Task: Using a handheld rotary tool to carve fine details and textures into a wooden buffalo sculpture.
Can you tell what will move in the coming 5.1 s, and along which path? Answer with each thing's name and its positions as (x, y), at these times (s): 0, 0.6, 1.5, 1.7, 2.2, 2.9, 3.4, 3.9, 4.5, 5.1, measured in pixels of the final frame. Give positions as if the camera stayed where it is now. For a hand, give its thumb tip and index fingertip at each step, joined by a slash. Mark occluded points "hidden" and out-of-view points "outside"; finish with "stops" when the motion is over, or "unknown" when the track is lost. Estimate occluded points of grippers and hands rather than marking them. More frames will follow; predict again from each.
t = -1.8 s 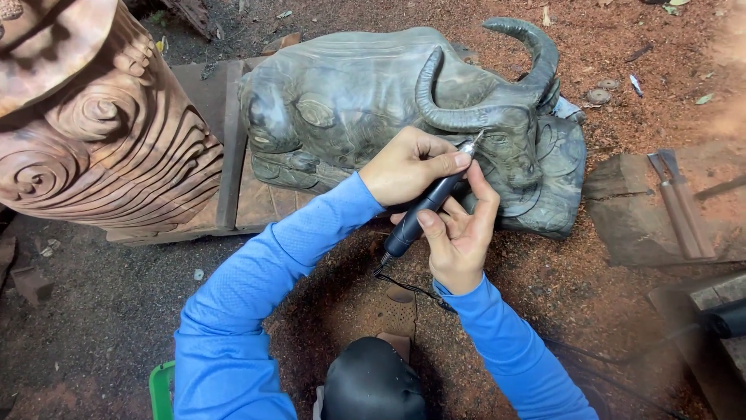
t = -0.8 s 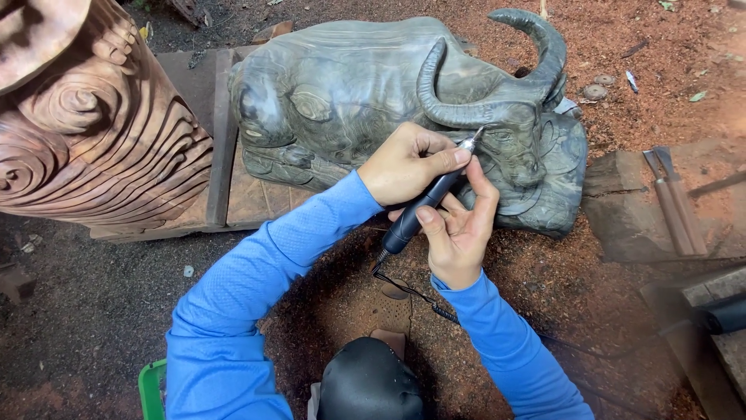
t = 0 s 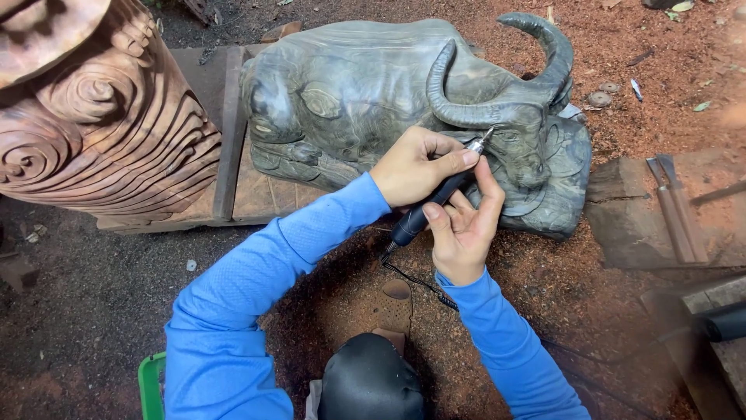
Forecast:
left hand: (475, 155)/(472, 170) (465, 161)/(458, 178) (473, 154)/(458, 179) (472, 154)/(457, 178) (481, 160)/(467, 182) (472, 157)/(463, 179) (475, 160)/(472, 176) (473, 157)/(468, 176) (476, 158)/(469, 176) (476, 160)/(474, 173)

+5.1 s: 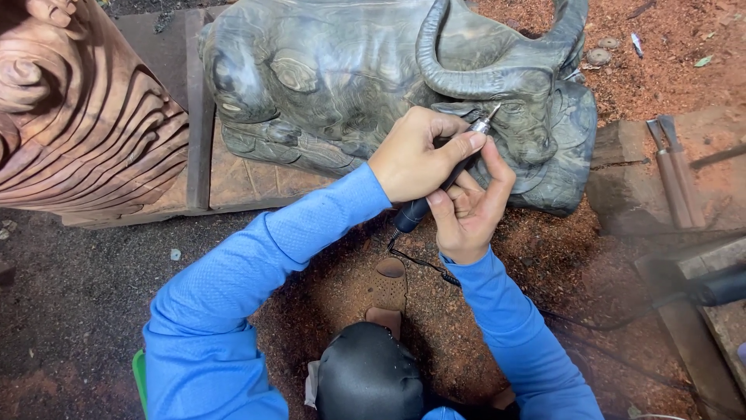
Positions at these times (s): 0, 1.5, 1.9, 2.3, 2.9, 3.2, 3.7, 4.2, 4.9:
black corded rotary carving tool: (444, 178) (479, 184) (482, 184) (482, 184) (485, 187) (486, 192) (483, 210) (493, 243) (502, 207)
left hand: (474, 136)/(472, 150) (481, 155)/(491, 141) (484, 157)/(491, 142) (485, 160)/(491, 144) (490, 165)/(494, 149) (494, 169)/(498, 153) (489, 187)/(501, 177) (500, 211)/(517, 198) (500, 177)/(522, 173)
right hand: (440, 189)/(501, 139) (485, 188)/(510, 146) (484, 187)/(511, 145) (483, 190)/(510, 149) (488, 194)/(518, 154) (497, 199)/(526, 160) (483, 215)/(515, 172) (486, 266)/(499, 204) (513, 213)/(568, 151)

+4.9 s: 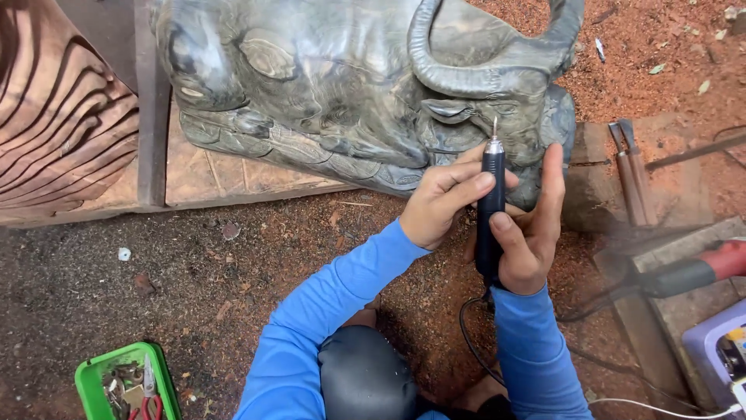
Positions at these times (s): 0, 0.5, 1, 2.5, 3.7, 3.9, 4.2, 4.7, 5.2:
left hand: (490, 176)/(511, 173) (486, 171)/(509, 175) (495, 174)/(514, 173) (500, 173)/(516, 169) (501, 174)/(514, 164) (504, 173)/(516, 164) (507, 180)/(516, 170) (499, 177)/(507, 171) (489, 175)/(500, 169)
right hand: (502, 214)/(558, 151) (503, 208)/(568, 140) (505, 209)/(564, 143) (503, 213)/(551, 157) (496, 218)/(540, 167) (498, 218)/(542, 167) (494, 219)/(537, 169) (488, 217)/(529, 169) (480, 218)/(519, 171)

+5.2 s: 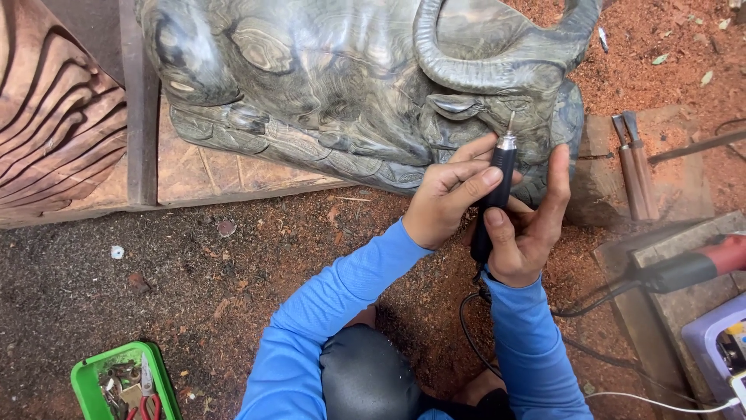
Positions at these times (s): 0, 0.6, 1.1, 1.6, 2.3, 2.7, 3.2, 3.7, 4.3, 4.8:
black corded rotary carving tool: (494, 197) (487, 192) (495, 199) (495, 199) (485, 222) (452, 243) (453, 257) (430, 255) (334, 246) (340, 269)
left hand: (497, 172)/(508, 166) (488, 168)/(503, 163) (501, 178)/(509, 168) (500, 180)/(509, 169) (488, 202)/(511, 173) (456, 223)/(475, 204) (460, 234)/(476, 225) (436, 233)/(453, 222) (307, 218)/(330, 209) (318, 245)/(339, 240)
right hand: (486, 216)/(528, 168) (481, 215)/(520, 168) (481, 223)/(518, 177) (479, 223)/(517, 181) (476, 241)/(505, 204) (452, 256)/(464, 225) (451, 271)/(472, 235) (429, 274)/(445, 233) (412, 342)/(389, 308) outside

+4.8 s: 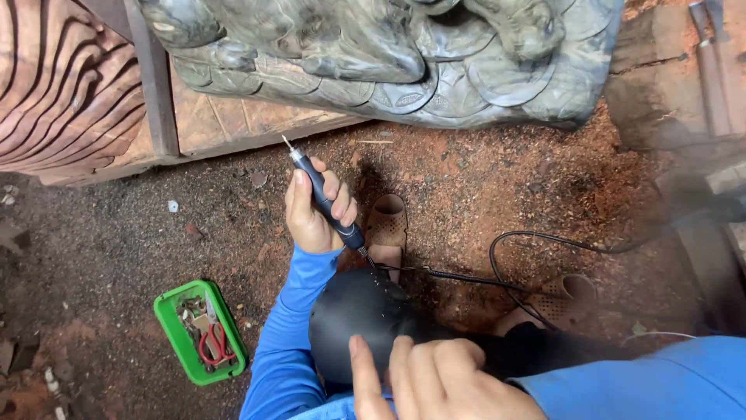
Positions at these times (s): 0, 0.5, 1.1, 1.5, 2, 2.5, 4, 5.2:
black corded rotary carving tool: (325, 198) (329, 196) (517, 168) (508, 176) (417, 136) (506, 134) (485, 103) (484, 102)
left hand: (300, 175)/(322, 170) (312, 168)/(341, 167) (481, 101)/(530, 87) (475, 119)/(506, 114) (395, 68)/(433, 56) (463, 76)/(484, 64) (452, 30)/(478, 23) (448, 35)/(470, 27)
right hand: (391, 351)/(362, 342) (464, 311)/(427, 266) (492, 203)/(519, 147) (480, 199)/(500, 152) (380, 163)/(393, 105) (466, 140)/(475, 103) (450, 102)/(463, 67) (451, 101)/(461, 67)

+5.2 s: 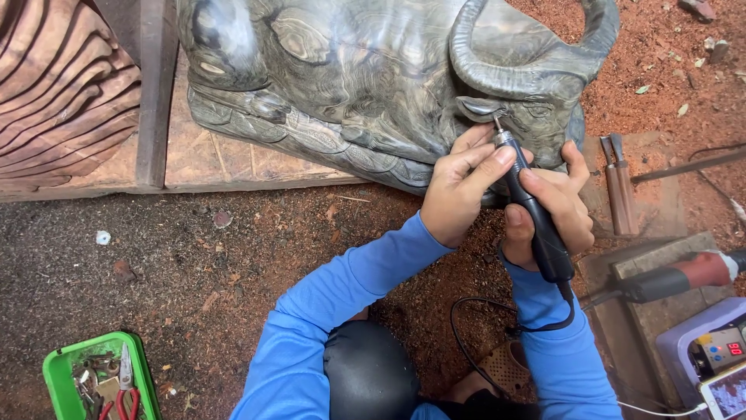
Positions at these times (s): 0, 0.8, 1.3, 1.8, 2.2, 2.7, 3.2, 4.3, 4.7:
black corded rotary carving tool: (534, 205) (536, 207) (542, 209) (558, 214) (538, 201) (587, 196) (583, 185) (588, 184) (589, 189)
left hand: (512, 150)/(516, 144) (514, 152)/(519, 145) (520, 156)/(529, 146) (524, 165)/(543, 163) (510, 145)/(532, 147) (538, 146)/(552, 148) (528, 133)/(548, 132) (535, 134)/(550, 134) (534, 136)/(550, 141)
right hand: (510, 200)/(521, 176) (513, 200)/(523, 177) (522, 205)/(532, 181) (535, 213)/(545, 184) (512, 195)/(525, 166) (566, 187)/(578, 149) (548, 171)/(563, 134) (553, 168)/(569, 132) (551, 173)/(570, 135)

